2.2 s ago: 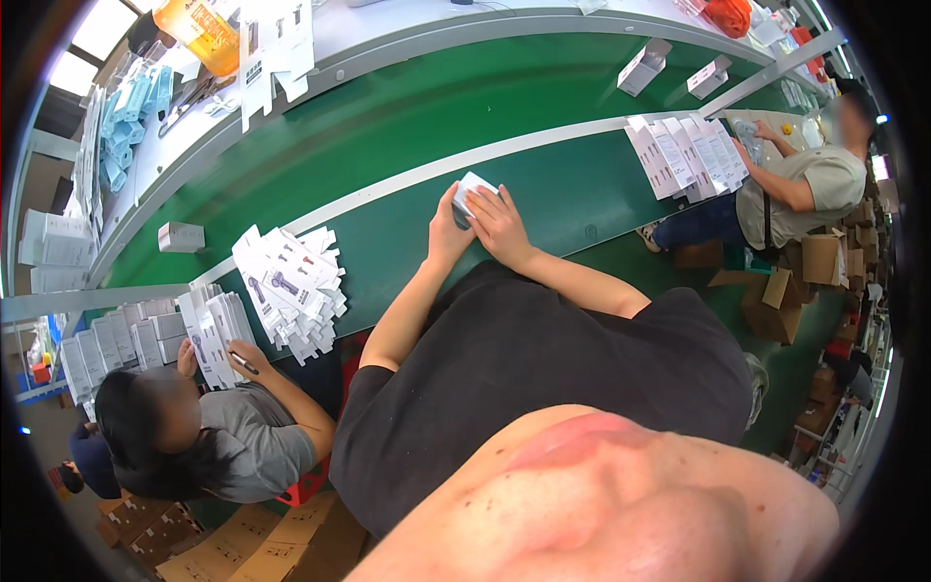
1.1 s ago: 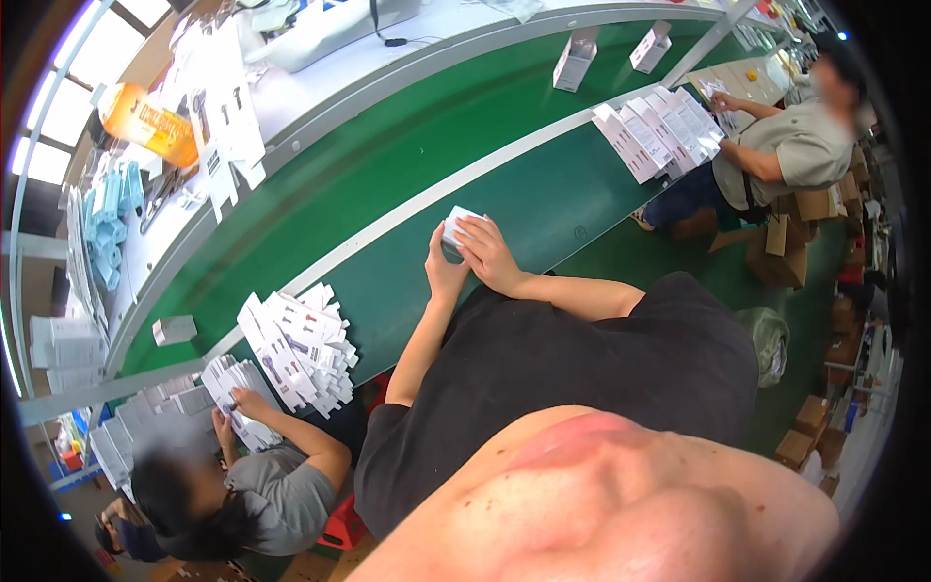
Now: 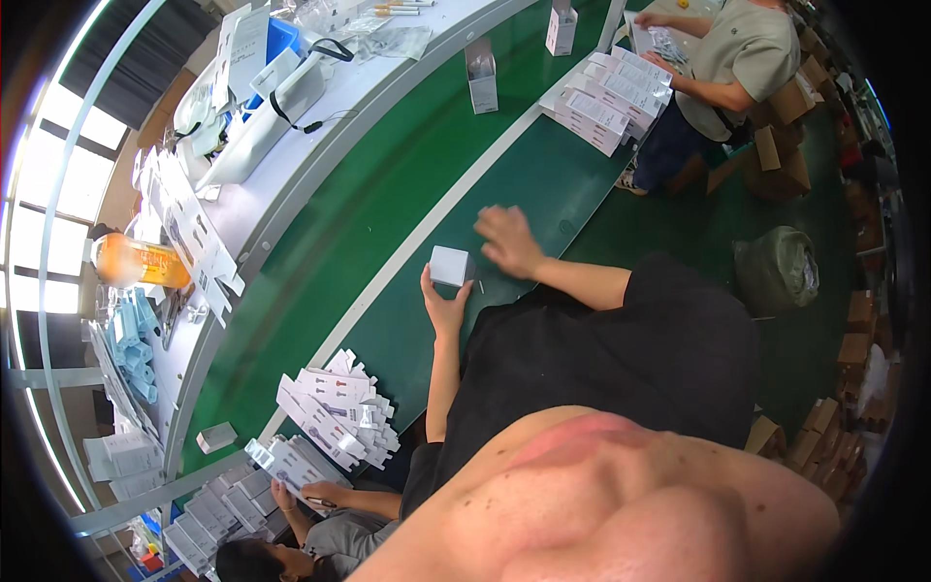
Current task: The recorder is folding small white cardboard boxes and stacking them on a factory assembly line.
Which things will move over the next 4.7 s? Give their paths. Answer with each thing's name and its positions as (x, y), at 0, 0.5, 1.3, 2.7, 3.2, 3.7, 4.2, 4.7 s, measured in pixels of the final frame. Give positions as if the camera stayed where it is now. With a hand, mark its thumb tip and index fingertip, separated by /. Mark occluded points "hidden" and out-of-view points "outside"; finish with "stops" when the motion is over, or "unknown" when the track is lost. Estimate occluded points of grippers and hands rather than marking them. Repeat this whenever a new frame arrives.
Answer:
small white cardboard box: (449, 268) (453, 232) hidden (305, 259) stops
small white cardboard box: (482, 80) (482, 80) (482, 80) (485, 185) (496, 221) (487, 225) (482, 228) (488, 221)
left hand: (465, 284)/(424, 266) (470, 287)/(426, 271) (317, 244)/(296, 261) (445, 233)/(437, 228) (460, 247)/(448, 238) (472, 260)/(456, 248) (476, 261)/(438, 249) (471, 266)/(428, 257)
right hand: (485, 250)/(479, 226) (534, 213)/(550, 197) (535, 222)/(551, 206) (495, 220)/(487, 199) (473, 240)/(459, 226) (464, 264)/(449, 253) (460, 266)/(443, 253) (463, 275)/(444, 264)

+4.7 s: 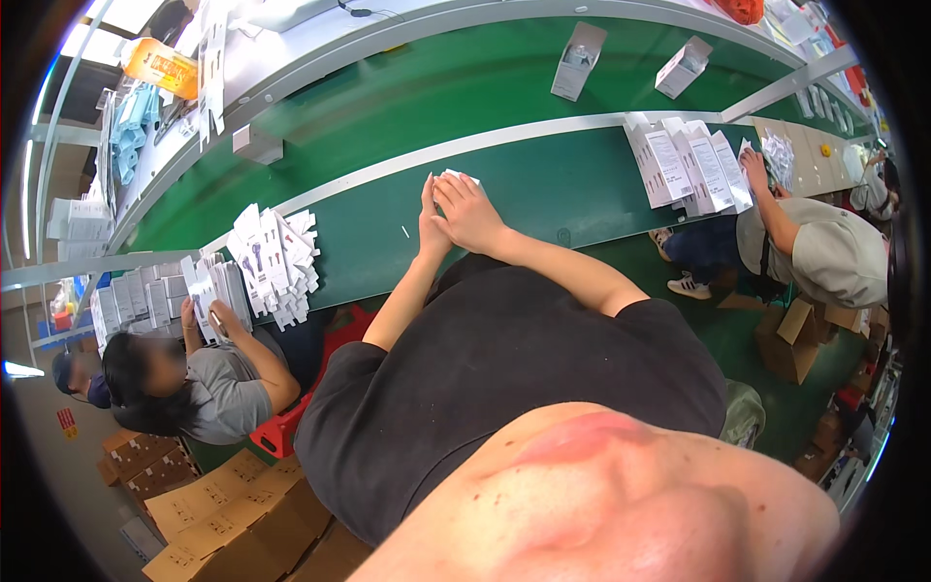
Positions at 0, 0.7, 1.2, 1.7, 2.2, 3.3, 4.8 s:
small white cardboard box: (455, 189) (457, 195) (462, 192) (463, 194) (455, 190) (387, 153) (241, 165)
small white cardboard box: (577, 63) (577, 63) (577, 63) (577, 63) (577, 63) (577, 63) (466, 163)
left hand: (461, 209)/(429, 178) (470, 216)/(442, 184) (466, 216)/(441, 187) (468, 219)/(439, 187) (470, 215)/(439, 183) (402, 168)/(369, 156) (482, 188)/(478, 169)
right hand: (444, 213)/(432, 194) (456, 213)/(449, 188) (459, 214)/(451, 189) (463, 219)/(454, 199) (463, 212)/(456, 196) (473, 143)/(484, 119) (490, 180)/(496, 161)

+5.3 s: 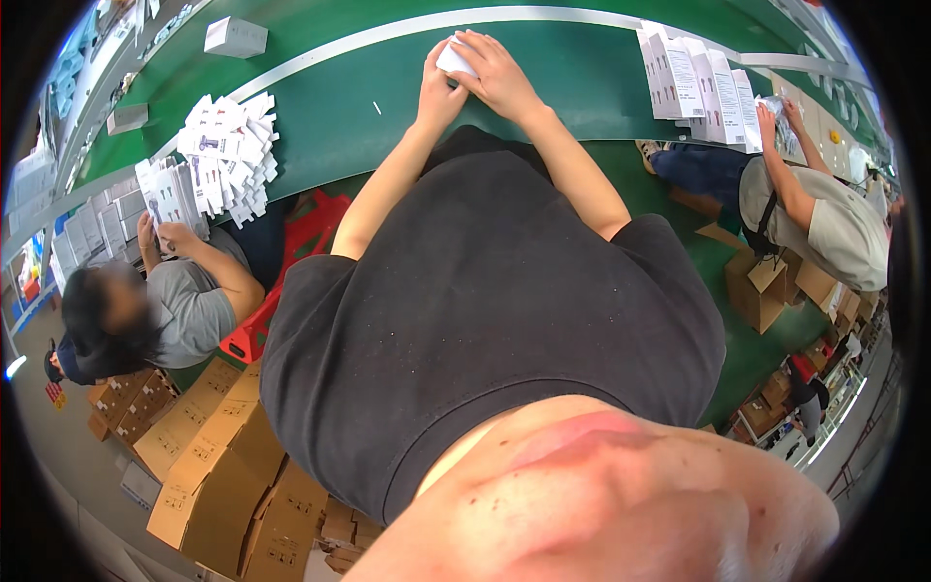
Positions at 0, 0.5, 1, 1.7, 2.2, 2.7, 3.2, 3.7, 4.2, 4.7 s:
small white cardboard box: (458, 58) (455, 61) (458, 48) outside (215, 41) stops
small white cardboard box: outside outside outside outside (473, 12) (485, 45) (473, 55) (472, 58) (472, 53) outside
left hand: (472, 77)/(461, 51) (471, 83)/(439, 39) (468, 84)/(443, 52) (324, 3)/(283, 0) (459, 37)/(436, 13) (475, 67)/(470, 45) (476, 67)/(471, 50) (475, 75)/(446, 41) (472, 76)/(440, 37) (349, 1)/outside
right hand: (457, 68)/(454, 42) (457, 75)/(453, 46) (450, 86)/(455, 51) outside (486, 27)/(481, 25) (487, 62)/(496, 47) (483, 59)/(487, 38) (466, 71)/(462, 44) (448, 82)/(442, 55) (509, 109)/(518, 88)

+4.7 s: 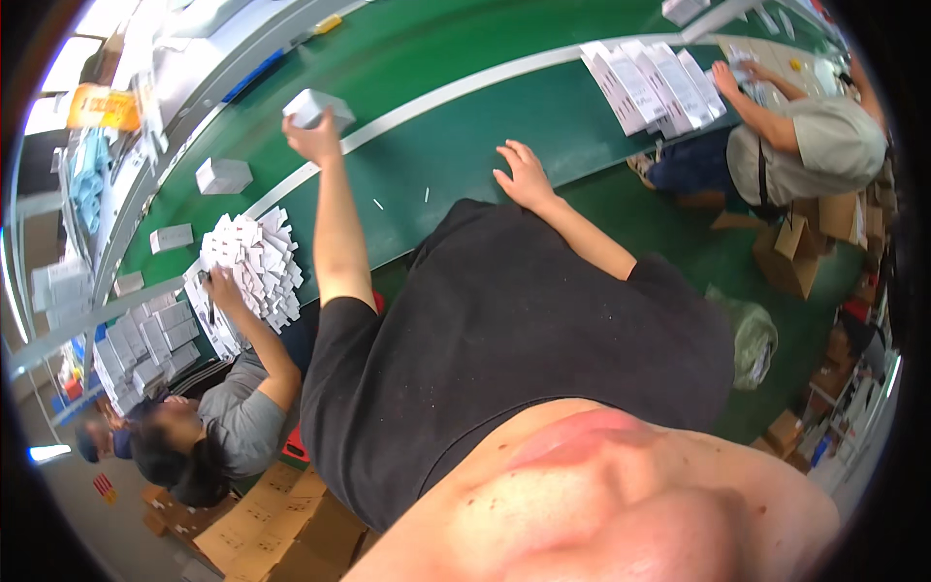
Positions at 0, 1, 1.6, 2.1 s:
small white cardboard box: (319, 112) (283, 134) stops
left hand: (329, 111)/(291, 115) (412, 205)/(406, 201) (405, 207)/(402, 203) (336, 185)/(326, 156)

